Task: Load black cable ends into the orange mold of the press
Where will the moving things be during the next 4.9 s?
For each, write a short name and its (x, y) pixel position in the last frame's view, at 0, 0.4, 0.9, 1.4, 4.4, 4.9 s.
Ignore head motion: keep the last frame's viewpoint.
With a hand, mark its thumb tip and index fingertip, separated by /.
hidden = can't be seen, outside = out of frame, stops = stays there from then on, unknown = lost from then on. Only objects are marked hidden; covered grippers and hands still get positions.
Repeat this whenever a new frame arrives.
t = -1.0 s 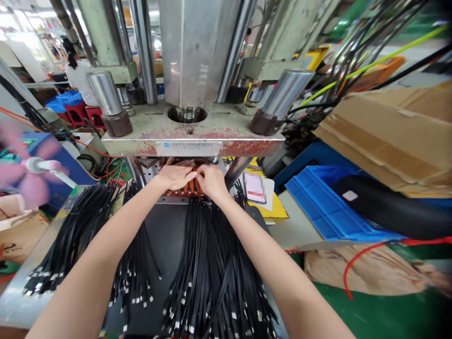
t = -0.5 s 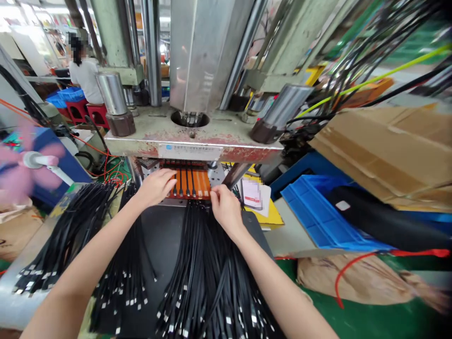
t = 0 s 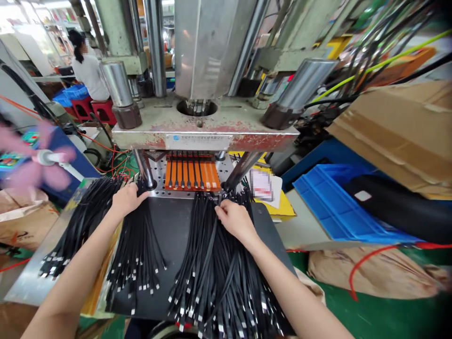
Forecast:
pair of flat black cables: hidden (217, 219) (200, 191) (228, 164) (215, 170) (215, 170)
left hand: (145, 191)/(136, 191) (141, 188)/(138, 191) (209, 190)/(209, 192) (241, 153)/(242, 149) unknown
right hand: (217, 207)/(218, 214) (219, 200)/(219, 198) (199, 196)/(199, 210) (209, 188)/(210, 194) unknown

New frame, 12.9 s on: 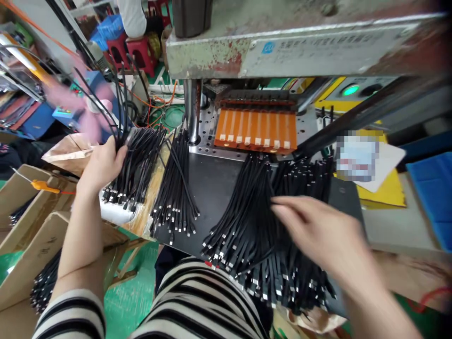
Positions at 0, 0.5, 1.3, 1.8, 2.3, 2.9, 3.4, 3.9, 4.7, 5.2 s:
bunch of black cables: (117, 118) (129, 159) hidden hidden hidden hidden hidden hidden hidden hidden
pair of flat black cables: hidden (186, 183) (229, 125) (231, 116) (221, 135) (226, 121) stops
pair of flat black cables: hidden hidden hidden hidden hidden hidden hidden (232, 149) hidden (290, 81)
left hand: (132, 149)/(127, 147) (161, 175)/(155, 168) (217, 139)/(220, 139) (218, 149)/(227, 138) (240, 102)/(238, 101) (178, 149)/(174, 149) (184, 150)/(182, 150) (256, 130)/(252, 136) (316, 108)/(265, 122) (258, 116)/(260, 104)

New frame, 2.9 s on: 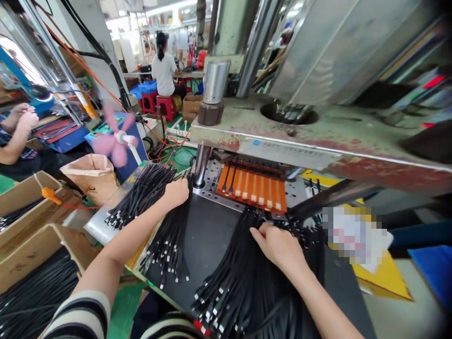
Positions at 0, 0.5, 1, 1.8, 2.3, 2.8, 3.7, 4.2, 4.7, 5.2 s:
pair of flat black cables: hidden hidden (235, 210) (303, 191) (278, 165) (260, 175) stops
pair of flat black cables: hidden hidden hidden hidden hidden hidden hidden hidden (309, 220) (300, 182)
left hand: (187, 186)/(183, 184) (192, 188)/(190, 187) (254, 192)/(252, 194) (295, 189)/(262, 187) (258, 178)/(260, 170) (245, 193)/(253, 181) (186, 181)/(182, 182) (208, 188)/(205, 188) (297, 210)/(297, 211) (339, 147)/(324, 152)

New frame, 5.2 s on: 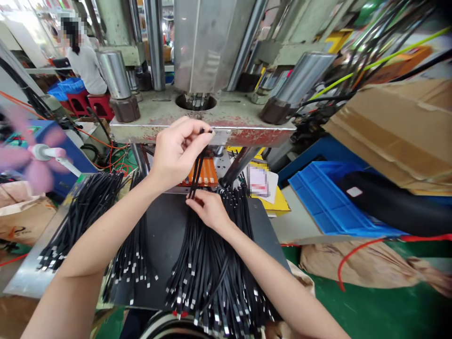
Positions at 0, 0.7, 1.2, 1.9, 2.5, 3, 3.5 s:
pair of flat black cables: hidden hidden hidden (214, 217) (208, 185) (235, 135) (217, 163)
left hand: (214, 134)/(211, 139) (196, 193)/(202, 180) (202, 151)/(199, 150) (145, 185)/(143, 188) (210, 190)/(202, 193) (242, 136)/(238, 139) (202, 186)/(211, 183)
right hand: (188, 197)/(191, 202) (196, 165)/(193, 162) (198, 168)/(202, 168) (214, 199)/(218, 206) (196, 193)/(209, 198) (204, 183)/(206, 188) (208, 162)/(208, 167)

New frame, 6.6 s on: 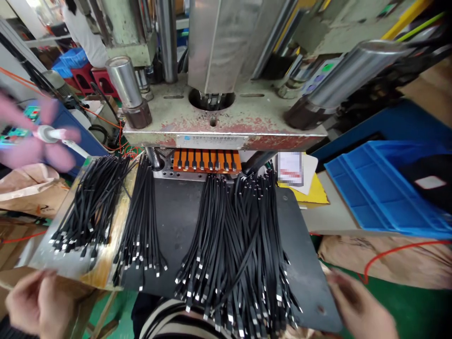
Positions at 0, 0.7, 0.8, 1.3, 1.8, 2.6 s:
pair of flat black cables: hidden hidden hidden hidden (92, 189) (211, 208)
right hand: (317, 279)/(312, 271) (212, 183)/(206, 175) (225, 195)/(229, 197) (249, 213)/(261, 212) (266, 198)/(267, 194) (217, 186)/(218, 193)

